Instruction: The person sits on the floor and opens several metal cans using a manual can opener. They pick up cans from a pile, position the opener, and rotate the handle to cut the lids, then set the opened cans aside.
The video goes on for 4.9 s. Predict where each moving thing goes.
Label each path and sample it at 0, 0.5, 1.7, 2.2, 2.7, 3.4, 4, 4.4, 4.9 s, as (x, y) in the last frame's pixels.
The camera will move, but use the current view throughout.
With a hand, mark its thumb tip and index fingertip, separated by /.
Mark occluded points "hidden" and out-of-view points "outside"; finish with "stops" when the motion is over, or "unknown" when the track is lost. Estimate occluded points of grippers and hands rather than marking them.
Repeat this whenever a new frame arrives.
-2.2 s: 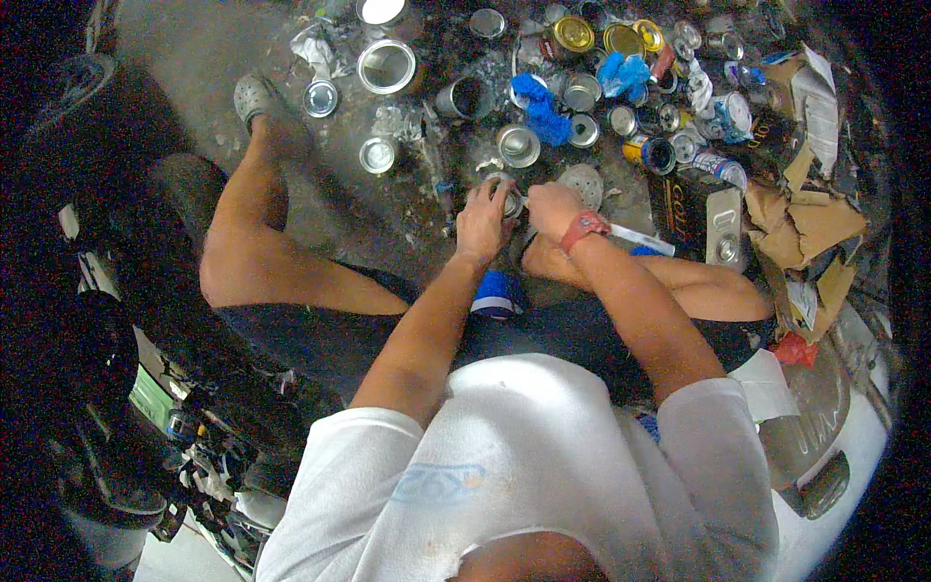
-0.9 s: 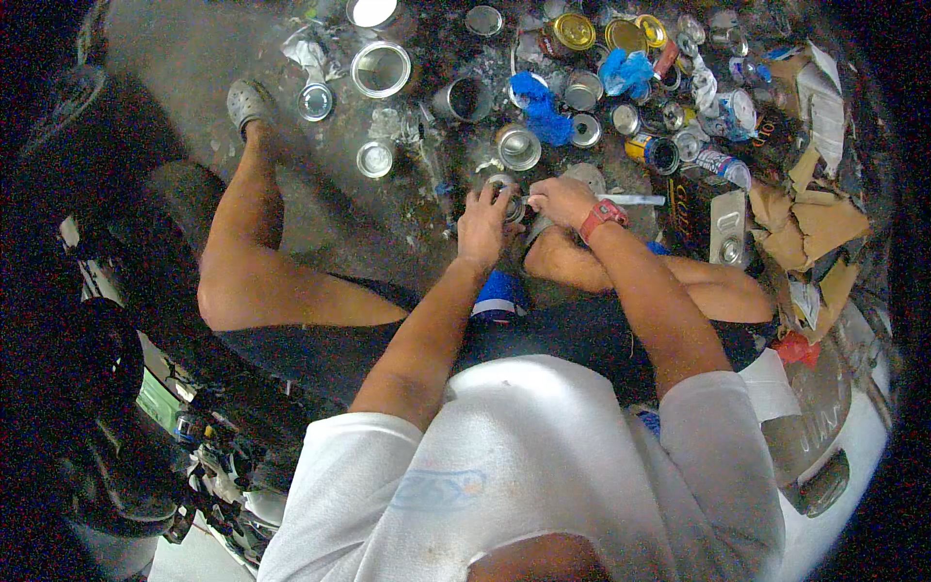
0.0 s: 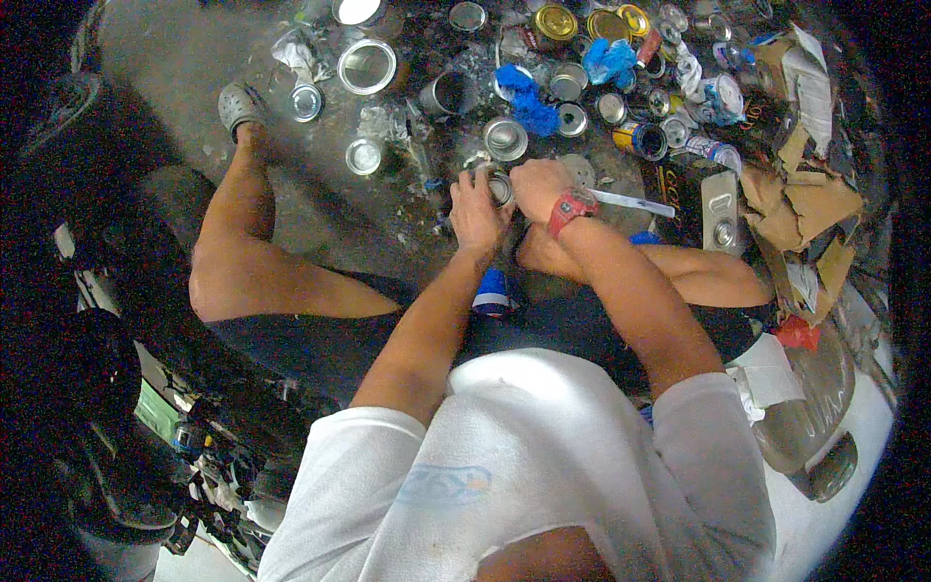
can opener with long flat metal handle: (623, 201) (621, 199) (619, 186) (623, 225) (629, 216) (626, 207) (614, 198) (620, 205) (623, 204)
left hand: (511, 208)/(485, 168) (510, 212)/(497, 171) (502, 217)/(499, 175) (496, 212)/(496, 172) (508, 208)/(495, 169) (503, 213)/(505, 173) (501, 218)/(506, 178) (504, 211)/(490, 167) (510, 212)/(496, 169)

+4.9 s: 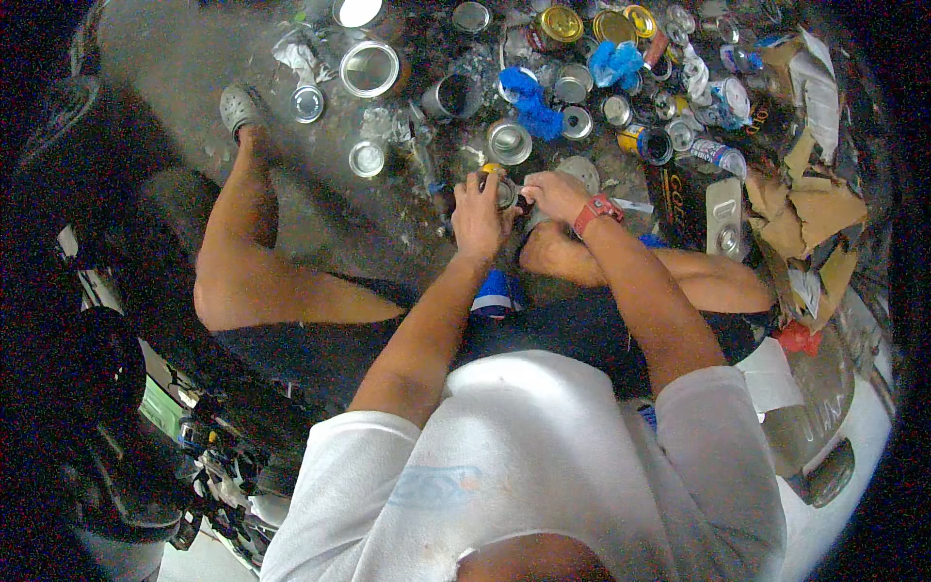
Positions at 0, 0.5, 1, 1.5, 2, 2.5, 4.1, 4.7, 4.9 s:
can opener with long flat metal handle: (626, 205) (624, 197) (621, 209) (612, 186) (622, 216) (629, 227) (624, 203) stops

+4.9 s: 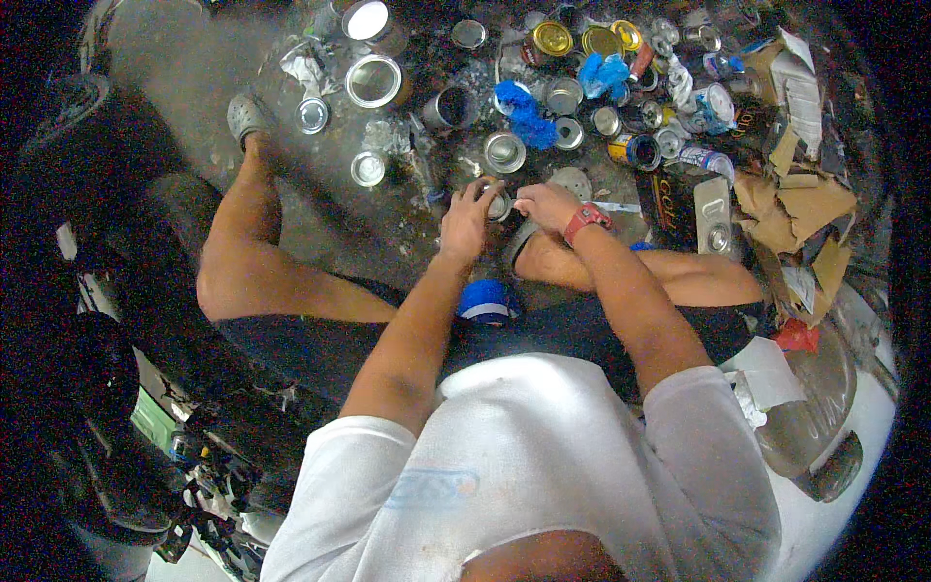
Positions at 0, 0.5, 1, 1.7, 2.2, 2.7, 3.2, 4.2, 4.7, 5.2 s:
small metal can with yellow label: (493, 201) (492, 200) (495, 197) (495, 198) (492, 198) (492, 199) (492, 198) (490, 199) (422, 165) (338, 184)
can opener with long flat metal handle: (612, 207) (615, 226) (601, 200) (604, 206) (620, 229) (603, 205) (615, 227) (617, 211) (616, 173) (392, 175)
left hand: (493, 222)/(499, 183) (503, 222)/(490, 182) (501, 226)/(490, 179) (493, 223)/(503, 185) (490, 215)/(499, 178) (495, 227)/(505, 188) (493, 213)/(496, 179) (486, 219)/(494, 181) (432, 187)/(422, 132) (363, 200)/(323, 153)
right hand: (514, 204)/(524, 206) (518, 208)/(521, 203) (518, 204)/(523, 208) (518, 208)/(525, 213) (520, 203)/(524, 204) (519, 210)/(521, 212) (515, 200)/(522, 202) (510, 197)/(524, 197) (463, 164)/(476, 160) (381, 175)/(395, 178)

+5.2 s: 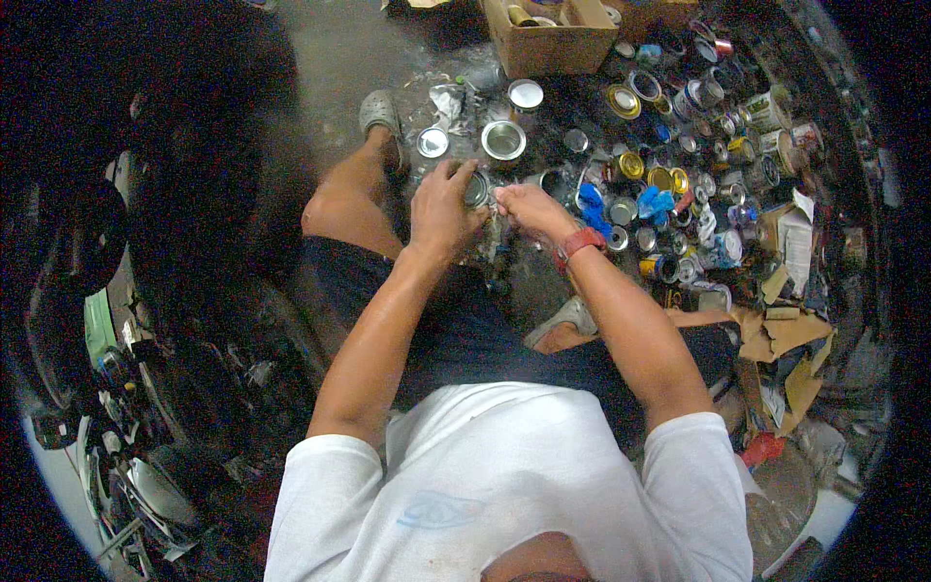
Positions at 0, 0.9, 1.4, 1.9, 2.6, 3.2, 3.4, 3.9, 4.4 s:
small metal can with yellow label: (470, 189) (435, 240) stops
can opener with long flat metal handle: (499, 208) (536, 281) (538, 280) (532, 288) (491, 297) (437, 254) (440, 263) (447, 243) (525, 260)
left hand: (479, 211)/(474, 162) (444, 251)/(427, 223) (439, 266)/(430, 224) (433, 268)/(426, 225) (432, 272)/(425, 232) (430, 264)/(426, 231) (429, 266)/(423, 232) (440, 255)/(413, 231) (427, 262)/(425, 235)
right hand: (493, 204)/(498, 213) (448, 242)/(457, 244) (444, 256)/(452, 258) (442, 251)/(447, 258) (442, 261)/(445, 272) (436, 261)/(444, 264) (436, 263)/(442, 272) (447, 247)/(454, 252) (450, 253)/(452, 254)

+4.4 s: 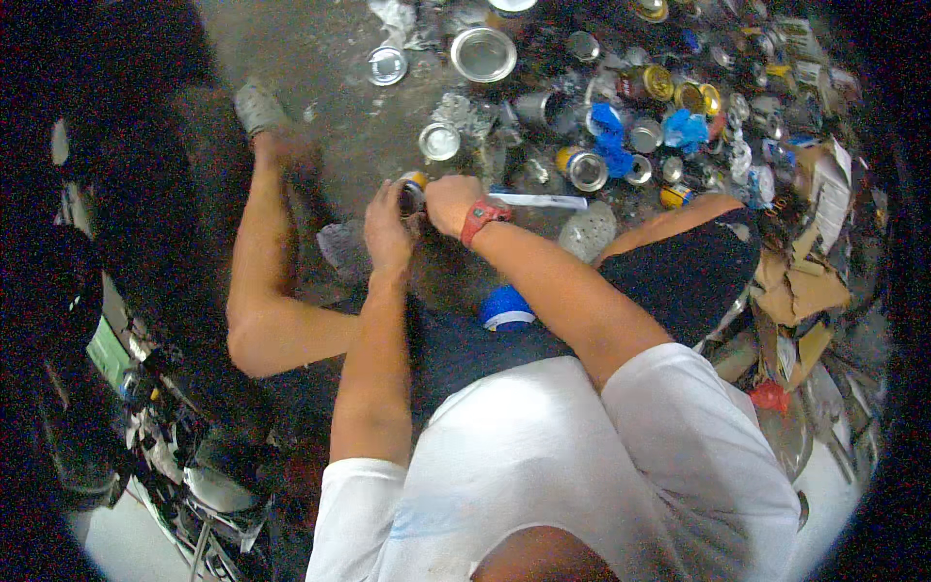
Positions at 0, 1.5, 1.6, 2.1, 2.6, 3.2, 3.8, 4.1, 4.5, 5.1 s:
small metal can with yellow label: (410, 191) (404, 189) (408, 186) hidden hidden hidden (412, 189) (412, 186) (411, 189) (420, 167)
can opener with long flat metal handle: (529, 199) hidden hidden (521, 149) (512, 115) (450, 102) hidden hidden hidden hidden
blue, yellow and white labelled can: (582, 169) (550, 167) (526, 170) (421, 190) (419, 186) (391, 193) (438, 187) (657, 90) (775, 76) hidden
left hand: (409, 213)/(399, 182) (415, 189)/(390, 170) (412, 183)/(392, 164) (401, 167)/(403, 163) (407, 160)/(413, 158) (380, 166)/(393, 174) (420, 184)/(396, 163) (428, 197)/(402, 164) (426, 200)/(389, 166) (417, 195)/(404, 135)
right hand: (434, 202)/(437, 201) (544, 190)/(555, 138) (520, 197)/(525, 140) (447, 215)/(432, 163) (432, 182)/(438, 162) (398, 187)/(407, 178) (446, 210)/(451, 155) (644, 80)/(670, 41) (787, 69)/(793, 53) unknown

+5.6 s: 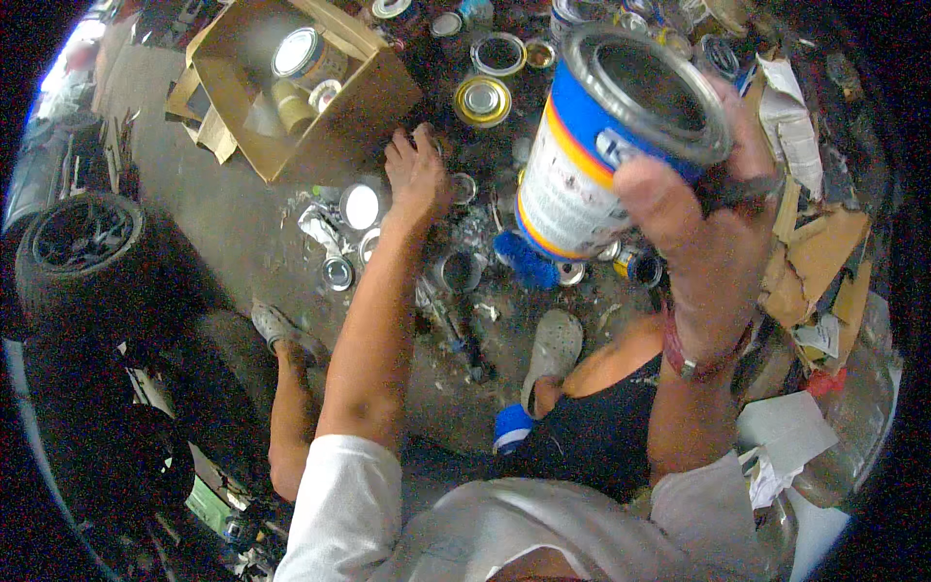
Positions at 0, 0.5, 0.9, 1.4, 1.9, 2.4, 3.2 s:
small metal can with yellow label: (432, 148) (426, 158) (421, 166) (415, 176) stops
can opener with long flat metal handle: (745, 191) (652, 132) (577, 130) (526, 203) (605, 155) (529, 150) (600, 68)
blue, yellow and white labelled can: (611, 145) (504, 127) (446, 126) (459, 307) (500, 287) (485, 371) (487, 342)
left hand: (438, 169)/(418, 127) (438, 193)/(436, 196) (450, 156)/(444, 157) (510, 308)/(482, 269) (524, 296)/(511, 271) (496, 381)/(484, 337) (477, 264)/(469, 233)
right hand: (595, 171)/(640, 61) (534, 147)/(590, 61) (479, 152)/(522, 84) (483, 245)/(506, 193) (560, 152)/(575, 142) (585, 175)/(568, 156) (723, 149)/(657, 104)

